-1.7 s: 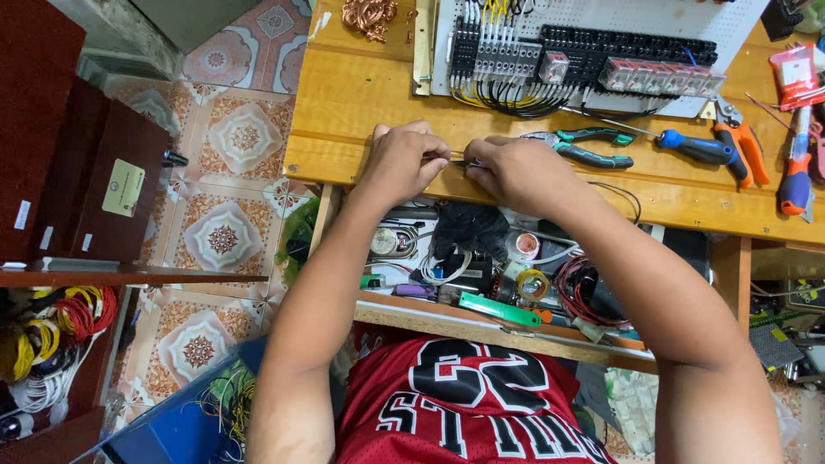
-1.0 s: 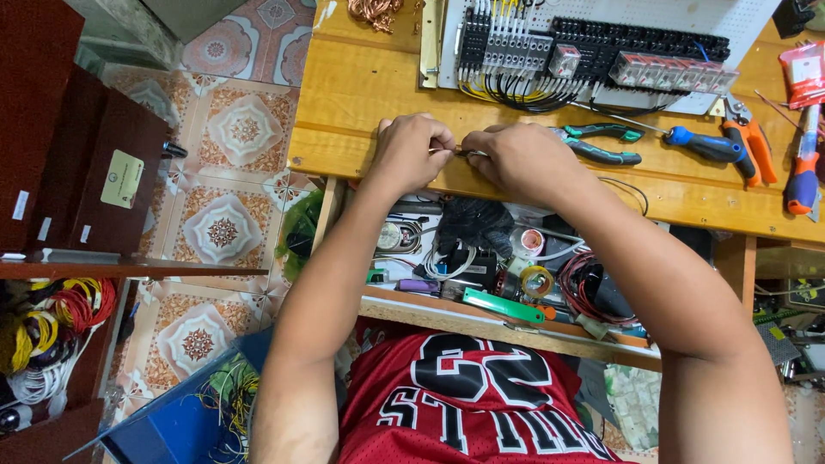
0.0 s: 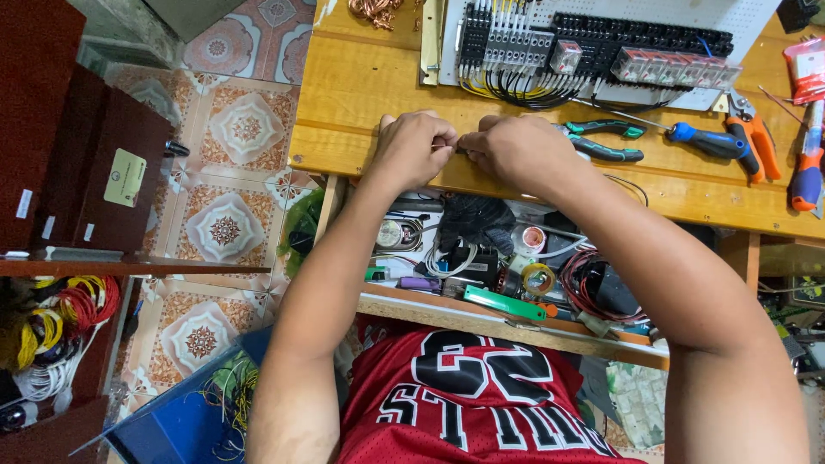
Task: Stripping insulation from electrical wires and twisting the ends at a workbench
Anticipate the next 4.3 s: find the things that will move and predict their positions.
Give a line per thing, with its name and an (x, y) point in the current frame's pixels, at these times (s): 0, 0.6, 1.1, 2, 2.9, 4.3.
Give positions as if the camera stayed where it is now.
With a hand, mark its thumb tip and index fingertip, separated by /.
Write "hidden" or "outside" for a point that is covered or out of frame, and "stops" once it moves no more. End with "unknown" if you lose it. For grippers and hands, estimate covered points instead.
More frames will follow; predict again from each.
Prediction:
thin black wire: (625, 180) (632, 184) (633, 183) (637, 184) (642, 185) (636, 185)
silver utility knife: (577, 155) (584, 148) (470, 153) (473, 154) stops

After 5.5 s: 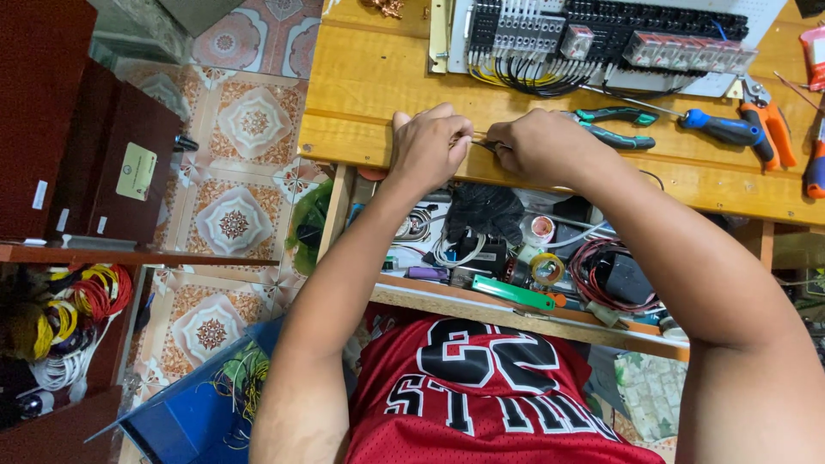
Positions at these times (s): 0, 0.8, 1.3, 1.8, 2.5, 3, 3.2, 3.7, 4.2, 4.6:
thin black wire: (651, 174) (650, 170) (540, 166) (584, 167) (683, 185) (548, 158) (550, 165) (555, 179) (549, 171) (535, 168)
silver utility knife: (487, 144) (493, 146) (614, 140) (735, 170) (721, 172) stops
left hand: (466, 142)/(470, 140) (467, 138)/(470, 135) (466, 139)/(469, 130) (487, 129)/(488, 123) (547, 155)/(550, 153) (547, 169)/(552, 148) (554, 182)/(556, 158) (562, 189)/(555, 181) (550, 172)/(545, 179) (529, 135)/(522, 156)
right hand: (498, 155)/(496, 146) (503, 154)/(500, 147) (608, 149)/(598, 126) (673, 160)/(670, 144) (555, 157)/(549, 147) (549, 168)/(546, 150) (552, 171)/(550, 160) (551, 178)/(554, 168) (556, 182)/(556, 159) (542, 184)/(547, 149)

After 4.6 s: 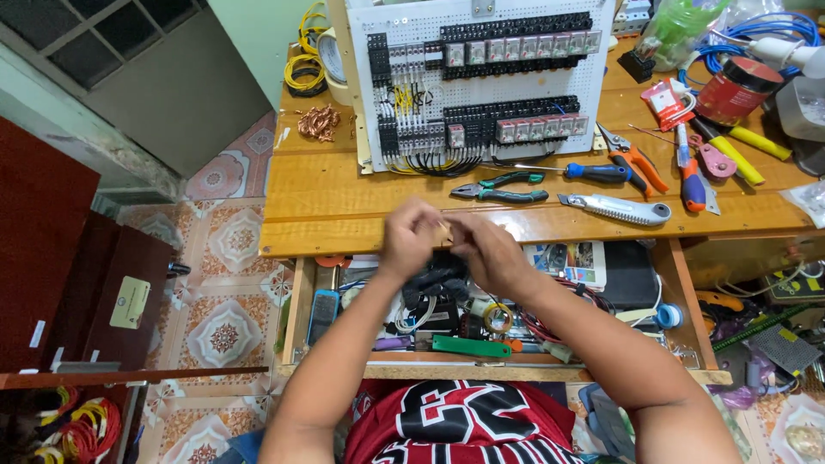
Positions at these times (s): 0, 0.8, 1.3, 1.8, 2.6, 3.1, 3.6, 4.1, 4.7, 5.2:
thin black wire: (446, 232) (428, 219) (457, 273) (418, 218) (362, 246) (354, 238) (351, 235) (349, 231) (411, 225) (468, 244)
left hand: (438, 208)/(438, 225) (403, 189)/(402, 201) (399, 190)/(398, 197) (416, 202)/(401, 207) (338, 160)/(329, 175) (337, 164)/(335, 180) (352, 189)/(356, 187) (326, 165)/(328, 177) (383, 188)/(375, 194) (441, 214)/(427, 221)
right hand: (452, 243)/(446, 216) (469, 207)/(464, 195) (418, 206)/(437, 238) (417, 223)/(427, 242) (402, 267)/(406, 272) (317, 172)/(314, 142) (248, 149)/(245, 132) (257, 122)/(262, 124) (407, 216)/(406, 212) (466, 202)/(468, 196)

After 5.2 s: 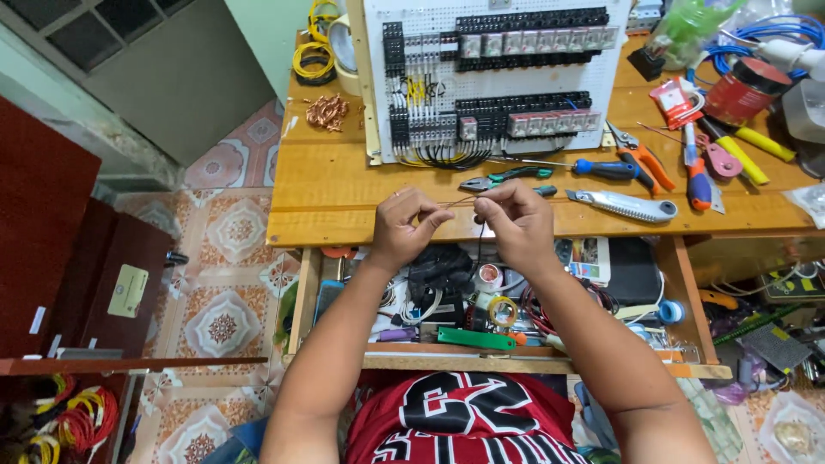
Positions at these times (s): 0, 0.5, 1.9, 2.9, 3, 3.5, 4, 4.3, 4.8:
thin black wire: (480, 240) (458, 215) (461, 218) stops
left hand: (455, 210)/(440, 217) (454, 208)/(461, 203) (479, 234)/(467, 229) (458, 219)/(468, 219) (461, 227)/(472, 225) (461, 236)/(463, 235) (462, 222)/(467, 227) (467, 222)/(476, 228) (460, 221)/(470, 222)
right hand: (478, 198)/(480, 192) (461, 214)/(459, 208) (468, 221)/(462, 230) (467, 223)/(477, 223) (468, 226)/(478, 226) (467, 231)/(467, 231) (467, 220)/(459, 214) stops

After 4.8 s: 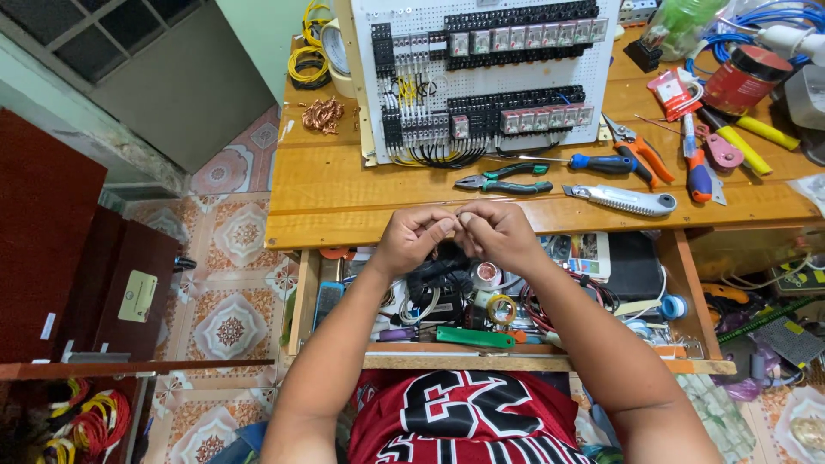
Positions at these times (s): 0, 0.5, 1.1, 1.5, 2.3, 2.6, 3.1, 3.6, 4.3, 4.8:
thin black wire: (458, 220) (454, 218) (458, 212) (457, 208) (464, 208) (458, 226) (474, 246) (448, 230) (462, 219) (467, 234)
green and black pliers: (501, 182) (501, 182) (501, 182) (501, 182) (501, 182) (501, 182) (501, 182) (501, 184) (484, 188) (471, 199)
left hand: (452, 221)/(463, 222) (454, 220)/(463, 222) (455, 218)/(464, 219) (452, 212)/(468, 201) (450, 215)/(468, 201) (454, 218)/(468, 214) (447, 210)/(455, 216) (412, 187)/(426, 195) (420, 190)/(429, 180) (435, 203)/(441, 194)
right hand: (465, 217)/(448, 216) (457, 217)/(447, 216) (461, 217)/(462, 213) (463, 208)/(460, 207) (478, 199)/(465, 199) (466, 204)/(464, 190) (463, 205)/(462, 194) (503, 204)/(512, 181) (491, 206)/(500, 197) (473, 219)/(486, 211)

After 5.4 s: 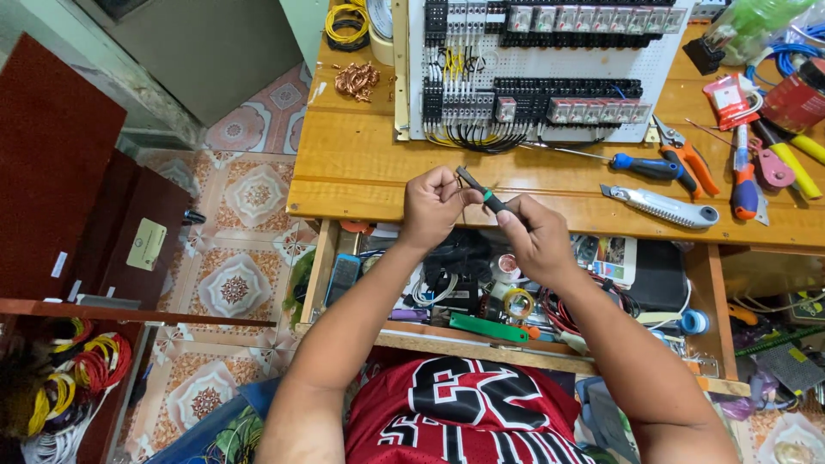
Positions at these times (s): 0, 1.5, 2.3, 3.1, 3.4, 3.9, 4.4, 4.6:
thin black wire: (462, 200) (458, 184) (480, 197) (463, 201) (467, 201) (459, 167) (465, 202) (481, 191)
green and black pliers: (492, 201) (497, 188) (505, 179) (486, 194) (488, 190) (497, 187) (494, 190) (500, 185)
left hand: (487, 187)/(447, 201) (461, 179)/(468, 175) (467, 177)/(476, 175) (479, 176)/(435, 198) (480, 181)/(444, 192) (458, 178)/(465, 183) (453, 171)/(458, 183) (456, 166)/(471, 165)
right hand: (502, 214)/(505, 223) (499, 210)/(511, 198) (507, 203)/(525, 195) (490, 208)/(490, 217) (491, 207)/(491, 215) (501, 209)/(513, 199) stops

